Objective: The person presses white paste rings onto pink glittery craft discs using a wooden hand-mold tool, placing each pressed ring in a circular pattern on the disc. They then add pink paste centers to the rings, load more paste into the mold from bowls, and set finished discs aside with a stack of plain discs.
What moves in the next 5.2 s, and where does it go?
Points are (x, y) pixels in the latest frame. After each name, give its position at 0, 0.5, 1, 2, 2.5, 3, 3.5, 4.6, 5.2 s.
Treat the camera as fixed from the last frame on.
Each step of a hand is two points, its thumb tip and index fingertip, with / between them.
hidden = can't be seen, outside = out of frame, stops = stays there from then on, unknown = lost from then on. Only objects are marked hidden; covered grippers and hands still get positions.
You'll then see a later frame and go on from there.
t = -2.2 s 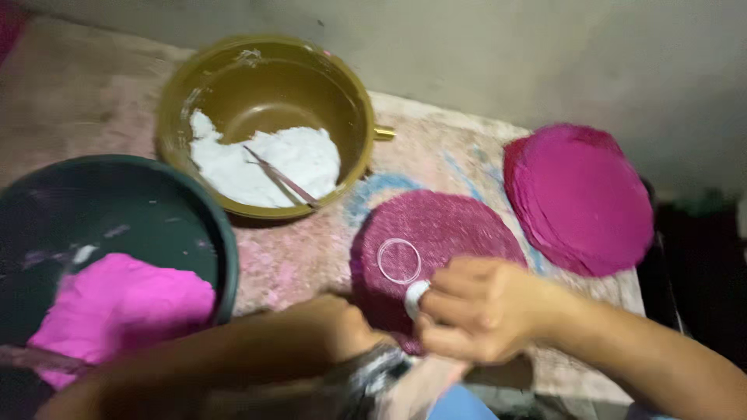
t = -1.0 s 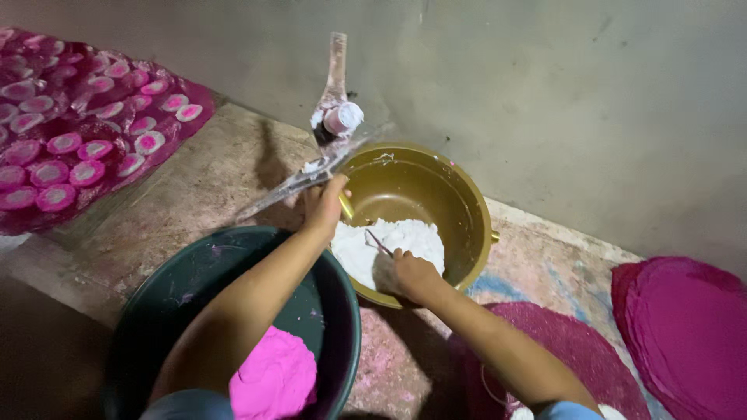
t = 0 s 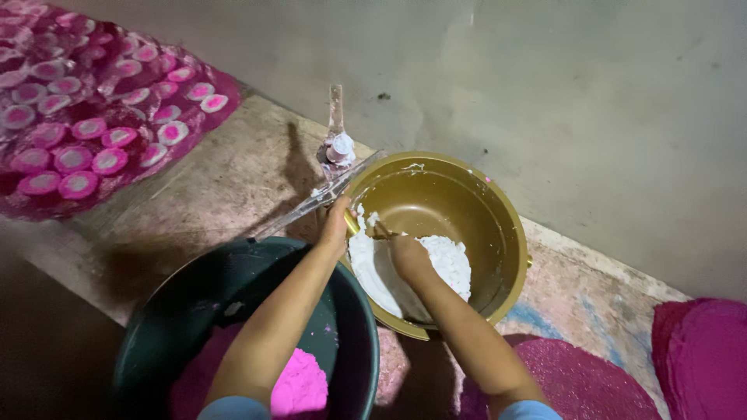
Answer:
wooden hand press with brass barrel: (330, 175) (330, 177) (330, 181) (395, 249) (397, 272) (417, 283) (427, 296) (524, 364) outside
wooden-handled knife: (386, 233) (388, 233) (408, 250) (460, 278) (483, 312) (466, 328) hidden (427, 283) (427, 283)
left hand: (348, 194)/(352, 197) (347, 198)/(349, 186) (349, 202)/(350, 189) (411, 260)/(414, 231) (413, 291)/(419, 257) (422, 281)/(418, 272) (437, 317)/(440, 265) (476, 407)/(500, 398) outside
right hand: (394, 244)/(392, 245) (400, 247)/(393, 240) (427, 262)/(411, 252) (503, 297)/(491, 293) (557, 343)/(522, 311) (500, 349)/(486, 324) (473, 345)/(470, 327) (640, 363)/(556, 299) outside

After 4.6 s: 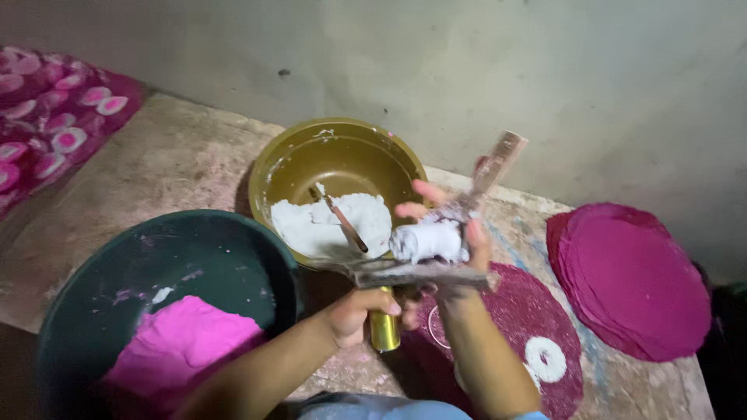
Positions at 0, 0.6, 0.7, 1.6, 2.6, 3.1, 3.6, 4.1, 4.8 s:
wooden hand press with brass barrel: (414, 259) (486, 390) (501, 366) (546, 367) (469, 334) (475, 327) (482, 343) (597, 350) (653, 417)
thin white guide ring: (447, 325) (447, 325) (447, 327) (452, 346) (452, 348) (452, 348) (452, 348) (451, 348) (446, 325)
glittery pink mesh disc: (502, 336) (502, 336) (502, 336) (502, 336) (502, 336) (502, 336) (502, 336) (502, 336) (498, 360)
left hand: (389, 309)/(409, 299) (485, 408)/(489, 376) (496, 399)/(506, 371) (448, 363)/(451, 319) (406, 266)/(411, 275) (416, 254)/(424, 261) (419, 280)/(431, 282) (446, 382)/(462, 315) (419, 334)/(404, 300)
right hand: (480, 224)/(424, 197) outside/(564, 400) outside/(608, 373) outside/(533, 400) (498, 356)/(518, 414) (498, 350)/(499, 366) (516, 371)/(526, 402) (648, 410)/(583, 392) outside

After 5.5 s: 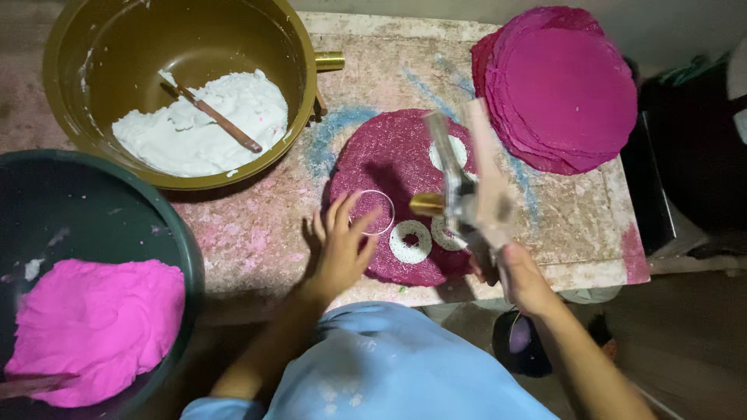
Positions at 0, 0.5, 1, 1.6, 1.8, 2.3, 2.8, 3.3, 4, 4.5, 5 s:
wooden hand press with brass barrel: (473, 204) (385, 187) (390, 185) (387, 190) (391, 169) (474, 159) (532, 207) (387, 307) (151, 221) (46, 26) (55, 43)
wooden-handled knife: (212, 113) (212, 113) (212, 113) (212, 113) (212, 113) (212, 113) (212, 113) (212, 113) (212, 113) (204, 92) (188, 93)
thin white guide ring: (371, 212) (371, 213) (371, 213) (371, 213) (371, 213) (373, 212) (419, 197) (415, 189) stops
left hand: (377, 234)/(377, 206) (277, 135)/(308, 150) (301, 141)/(321, 157) (298, 147)/(319, 163) (297, 130)/(324, 141) (379, 239)/(366, 179) (418, 225)/(427, 161) (412, 299)/(421, 288) (67, 288)/(104, 301) (97, 62)/(105, 64) (108, 71)/(116, 77)
right hand: (512, 243)/(473, 255) (415, 200)/(435, 230) (410, 197)/(434, 205) (412, 199)/(435, 222) (418, 179)/(434, 182) (508, 203)/(479, 213) (564, 255)/(517, 257) (459, 332)/(484, 272) (326, 161)/(318, 138) (232, 118)/(237, 103) (213, 98)/(218, 101)

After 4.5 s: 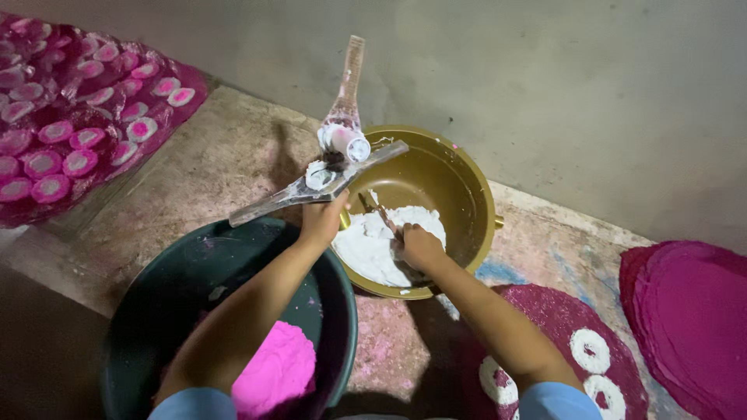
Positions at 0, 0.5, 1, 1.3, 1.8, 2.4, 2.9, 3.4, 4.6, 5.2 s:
wooden hand press with brass barrel: (330, 163) (320, 166) (313, 162) (332, 185) (384, 250) (375, 229) (378, 237) (377, 233) (382, 248) (348, 207)
wooden-handled knife: (389, 222) (375, 218) (380, 252) (420, 239) (415, 242) (409, 246) (418, 252) (416, 253) hidden (381, 257)
left hand: (345, 191)/(347, 192) (338, 190)/(339, 193) (333, 186)/(334, 186) (346, 199)/(333, 185) (402, 271)/(401, 242) (389, 248)/(385, 225) (396, 255)/(390, 220) (393, 243)/(393, 204) (400, 256)/(397, 208) (371, 225)/(355, 187)
right hand: (394, 244)/(402, 233) (387, 223)/(387, 225) (379, 267)/(375, 255) (455, 251)/(435, 244) (428, 267)/(414, 250) (484, 249)/(470, 233) (467, 263)/(456, 249) (459, 265)/(450, 244) (419, 276)/(414, 261) (410, 293)/(398, 262)

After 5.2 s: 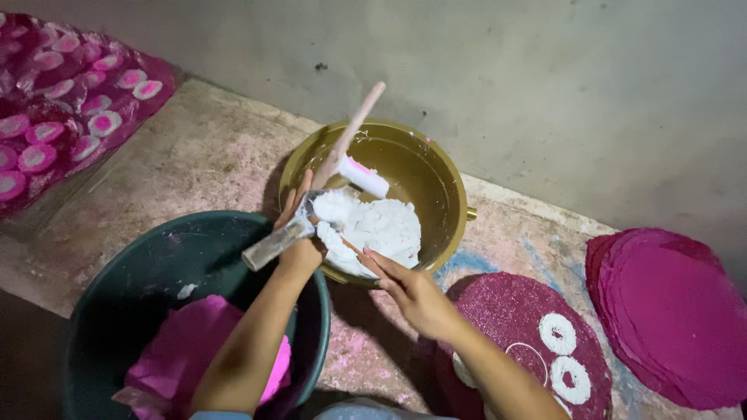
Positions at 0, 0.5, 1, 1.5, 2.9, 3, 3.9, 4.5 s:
wooden hand press with brass barrel: (321, 201) (307, 179) (478, 319) outside (552, 386) (556, 387) (588, 382) outside
wooden-handled knife: (355, 250) (363, 247) (384, 249) stops
thin white guide ring: (525, 366) (525, 366) (525, 366) (525, 366) (525, 366) (525, 366) (525, 366) (523, 386)
left hand: (344, 218)/(327, 180) (319, 198)/(288, 162) (446, 369)/(473, 353) outside (482, 297)/(489, 305) (490, 300)/(497, 306) (506, 304)/(532, 306) (512, 419)/(510, 346)
right hand: (384, 284)/(371, 254) (389, 273)/(379, 249) (601, 321)/(597, 249) outside (590, 411)/outside (596, 413)/outside outside outside

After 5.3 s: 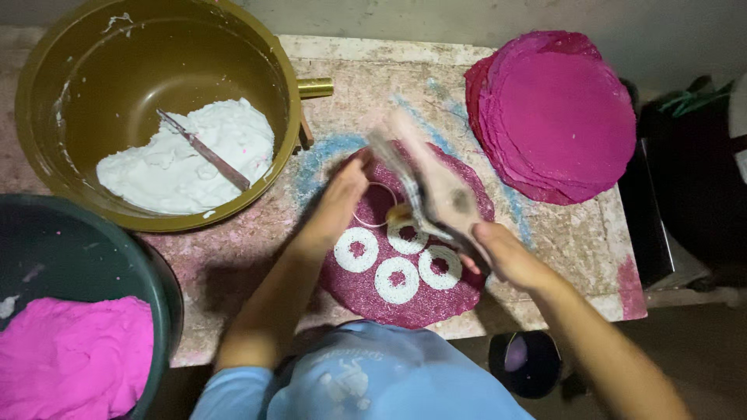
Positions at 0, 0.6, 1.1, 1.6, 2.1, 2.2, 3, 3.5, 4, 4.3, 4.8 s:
wooden hand press with brass barrel: (441, 204) (374, 186) (373, 172) (402, 168) (485, 161) (509, 177) (584, 249) (360, 412) (122, 306) (134, 151) (8, 78)
wooden-handled knife: (205, 152) (205, 152) (205, 152) (205, 152) (205, 152) (205, 152) (205, 152) (205, 152) (205, 152) (205, 152) (174, 122)
thin white guide ring: (375, 204) (375, 206) (375, 206) (375, 206) (374, 203) (375, 204) (402, 160) (398, 148) stops
left hand: (360, 167)/(371, 171) (274, 142)/(300, 157) (273, 118)/(302, 138) (313, 124)/(333, 139) (381, 229)/(365, 165) (379, 222)/(362, 159) (433, 201)/(438, 122) (351, 410)/(351, 389) outside/(84, 348) (157, 201)/(174, 197) (73, 111)/(76, 108)
right hand: (474, 223)/(458, 254) (399, 188)/(426, 220) (398, 179)/(416, 191) (428, 172)/(447, 186) (520, 198)/(490, 219) (543, 226)/(507, 239) (576, 310)/(547, 305) outside/(440, 356) (324, 269)/(314, 240) (196, 77)/(139, 22) (221, 125)/(205, 123)

